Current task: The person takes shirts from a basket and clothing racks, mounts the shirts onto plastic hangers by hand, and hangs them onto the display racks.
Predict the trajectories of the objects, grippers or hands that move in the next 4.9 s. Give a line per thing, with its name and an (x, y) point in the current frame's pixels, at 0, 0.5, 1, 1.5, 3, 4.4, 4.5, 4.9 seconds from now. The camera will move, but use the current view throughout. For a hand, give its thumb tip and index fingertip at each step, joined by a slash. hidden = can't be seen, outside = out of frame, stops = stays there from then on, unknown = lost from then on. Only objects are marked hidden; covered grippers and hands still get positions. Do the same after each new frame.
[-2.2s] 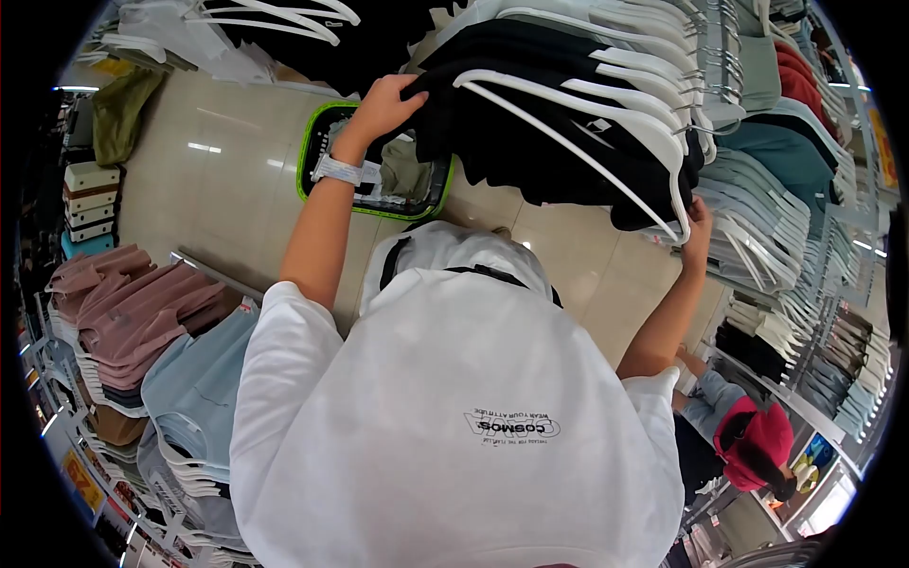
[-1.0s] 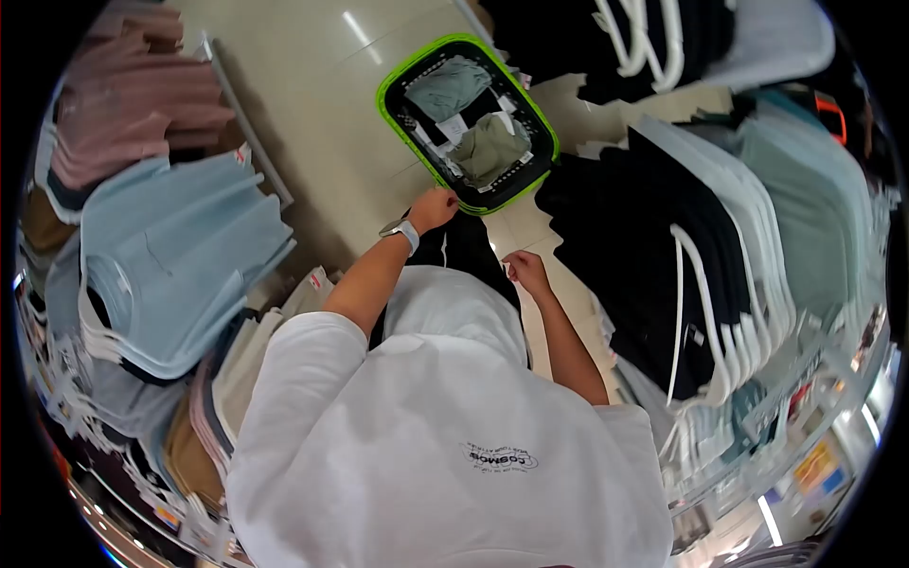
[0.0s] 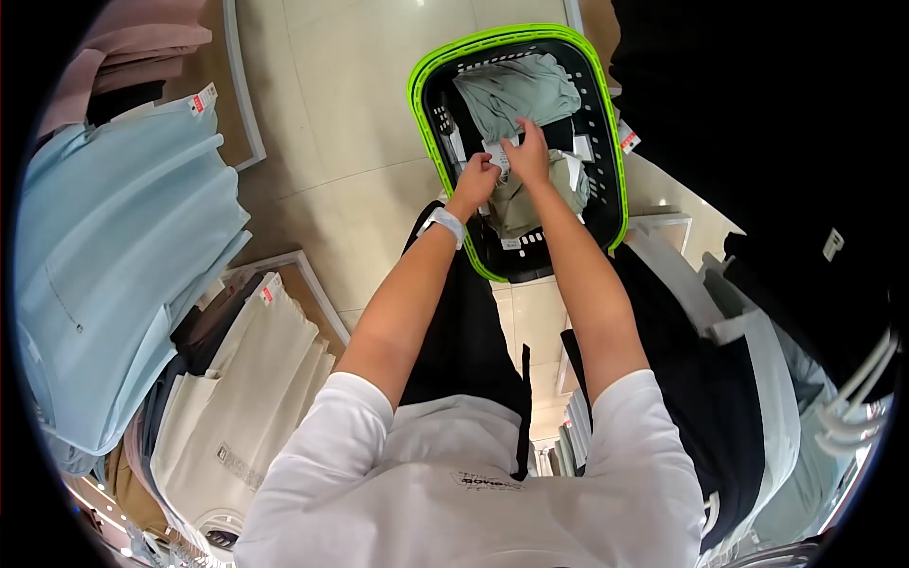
olive green T-shirt: (528, 202) (539, 189) (555, 280) (575, 488) hidden hidden hidden hidden
left hand: (496, 168)/(492, 156) (510, 199)/(505, 193) (538, 251)/(541, 262) (556, 542)/(577, 517) unknown
right hand: (504, 141)/(518, 120) (529, 205)/(550, 198) (570, 351)/(550, 332) (586, 467)/(559, 440) unknown

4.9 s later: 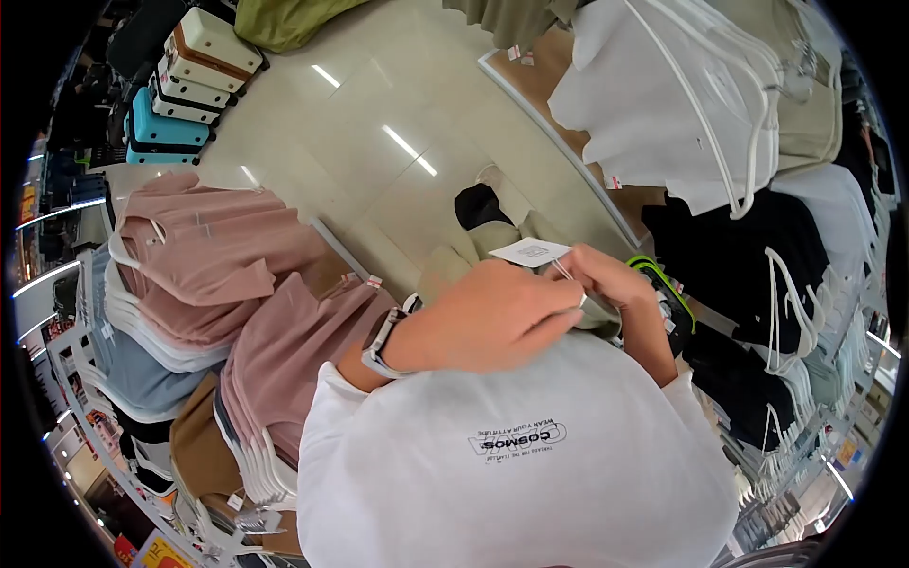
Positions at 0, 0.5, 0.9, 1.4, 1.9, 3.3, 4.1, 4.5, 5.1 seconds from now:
olive green T-shirt: (490, 253) (446, 82) outside outside outside outside outside outside outside
left hand: (570, 318)/(548, 315) (526, 126)/(513, 118) (476, 8)/(456, 9) outside outside outside outside outside outside
right hand: (567, 260)/(554, 293) (484, 68)/(468, 68) (549, 4)/(535, 11) (477, 21)/(460, 4) outside outside outside outside outside

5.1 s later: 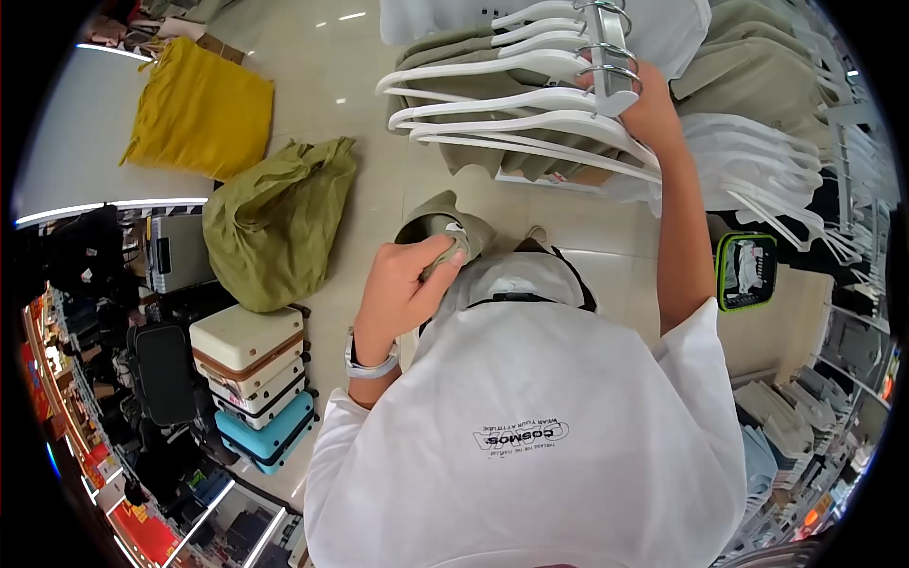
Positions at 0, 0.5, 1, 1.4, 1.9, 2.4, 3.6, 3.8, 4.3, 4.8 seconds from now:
olive green T-shirt: (452, 224) (461, 220) (483, 209) (499, 214) (458, 248) (486, 235) (545, 250) (537, 257) (550, 242) (656, 291)
white plastic hanger: (547, 64) (668, 87) (680, 305) (658, 302) (610, 270) (614, 240) (531, 271) (539, 275) (639, 242) (714, 279)
pair of white plastic hangers: (540, 118) (540, 118) (540, 118) (540, 118) (540, 118) (540, 118) (540, 118) (540, 118) (540, 118) (583, 111)
left hand: (459, 256)/(446, 263) (447, 255)/(438, 251) (476, 237)/(473, 242) (530, 259)/(525, 252) (585, 293)/(580, 278) (576, 270)/(568, 253) (541, 280)/(515, 250) (559, 295)/(537, 264) (484, 214)/(478, 187) (503, 114)/(490, 90)
right hand: (595, 86)/(586, 65) (702, 106)/(703, 97) (789, 352)/(785, 335) (733, 346)/(749, 319) (629, 294)/(651, 275) (533, 347)/(542, 325) (652, 326)/(666, 290) (634, 318)/(635, 286) (691, 301)/(705, 293) (733, 342)/(747, 360)

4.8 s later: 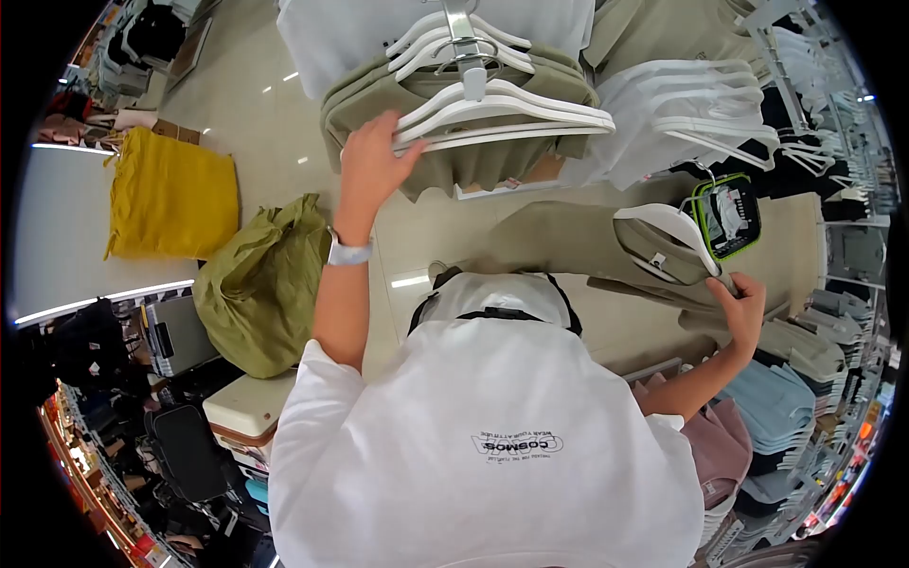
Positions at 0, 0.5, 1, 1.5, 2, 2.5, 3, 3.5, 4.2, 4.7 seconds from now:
olive green T-shirt: (625, 258) (668, 249) (452, 136) (447, 131) (489, 139) (489, 139) (489, 139) (489, 139) (489, 139) hidden
white plastic hanger: (668, 224) (669, 180) (475, 77) (476, 79) (478, 80) (478, 80) (478, 80) hidden hidden hidden
pair of white plastic hangers: (494, 106) (468, 160) (480, 163) (485, 139) (485, 139) (485, 139) (485, 139) (485, 139) hidden hidden
left hand: (413, 133)/(394, 116) (384, 182)/(377, 182) (417, 201)/(398, 207) (338, 152)/(341, 153) (361, 212)/(373, 218) (629, 300)/(618, 293) (717, 307)/(721, 302) (767, 271)/(766, 270) (760, 262)/(757, 259) (708, 225)/(714, 217)
right hand: (714, 283)/(735, 296) (735, 234)/(754, 253) (572, 102)/(590, 116) (557, 115)/(564, 121) (620, 209)/(617, 205) (643, 302)/(638, 296) (714, 300)/(714, 283) (769, 269)/(767, 249) (756, 257)/(750, 256) (717, 229)/(722, 226)

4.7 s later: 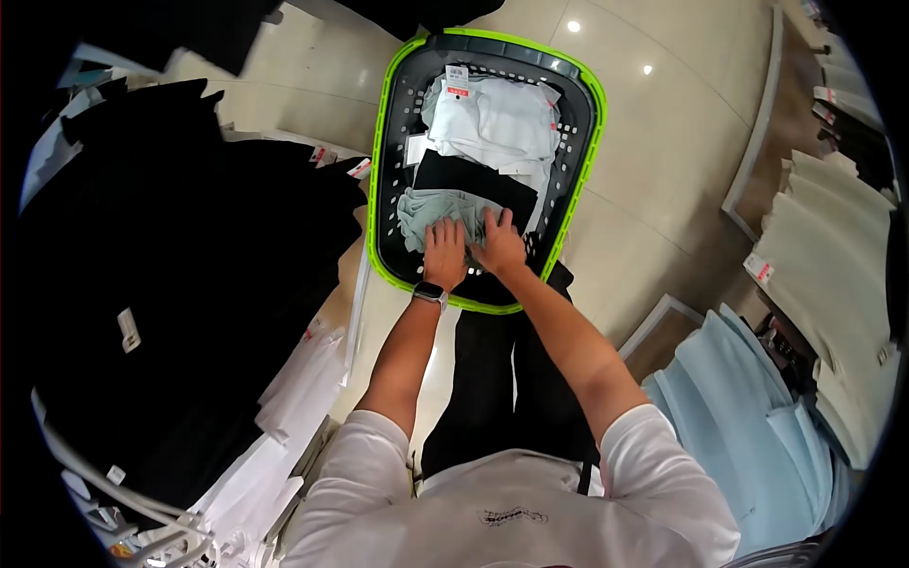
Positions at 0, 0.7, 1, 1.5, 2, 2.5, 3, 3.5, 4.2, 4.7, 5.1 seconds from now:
sage green T-shirt: (447, 217) (482, 317) hidden hidden hidden hidden hidden hidden hidden hidden hidden
left hand: (464, 253)/(458, 225) (423, 332)/(429, 322) unknown
right hand: (480, 246)/(489, 213) (513, 339)/(519, 346) unknown

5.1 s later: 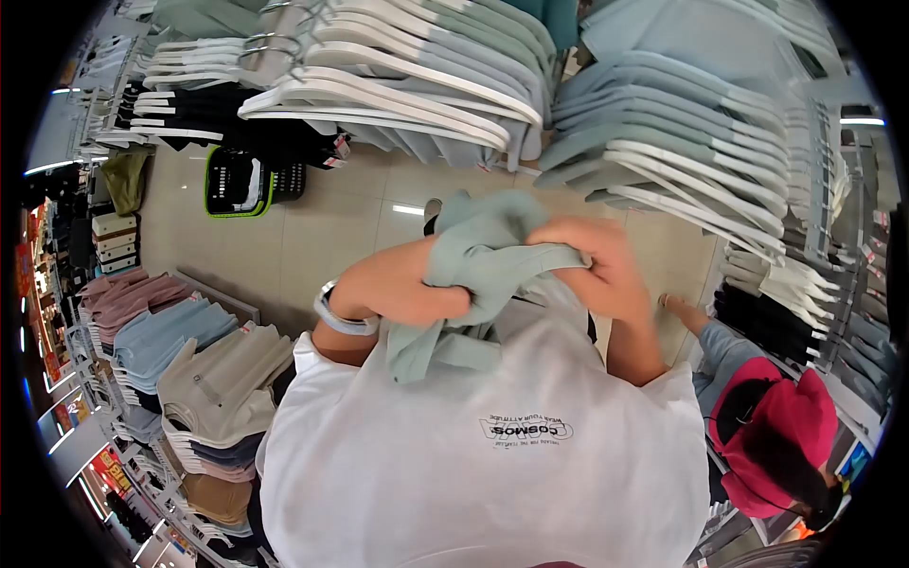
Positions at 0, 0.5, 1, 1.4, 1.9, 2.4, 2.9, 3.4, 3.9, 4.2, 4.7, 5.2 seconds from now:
sage green T-shirt: (480, 270) (592, 276) (609, 274) (636, 287) (622, 279) (662, 295) (642, 259) (649, 240) (669, 288) (640, 293) (575, 303) (623, 307)
white plastic hanger: (696, 177) (696, 177) (696, 177) (696, 177) (723, 170) (802, 225) (841, 275) (738, 326) (729, 294) (737, 306) (721, 284) (707, 200)
left hand: (456, 308)/(476, 309) (495, 226)/(517, 207) (508, 258)/(521, 261) (625, 285)/(637, 277) (644, 336)/(647, 341) (641, 316)/(647, 321) (632, 246)/(629, 233) (642, 247)/(612, 252) (660, 276)/(637, 280) (682, 318)/(673, 305) (683, 291)/(664, 298) (717, 264)/(691, 248)
right hand: (547, 266)/(532, 245) (668, 312)/(668, 334) (698, 285)/(691, 300) (807, 265)/(800, 266) (776, 214)/(772, 200) (831, 257)/(832, 250) (850, 374)/(843, 369) (805, 366)/(799, 346) (786, 329)/(785, 309) (776, 323)/(774, 303) (759, 308)/(756, 291) (702, 358)/(732, 338)

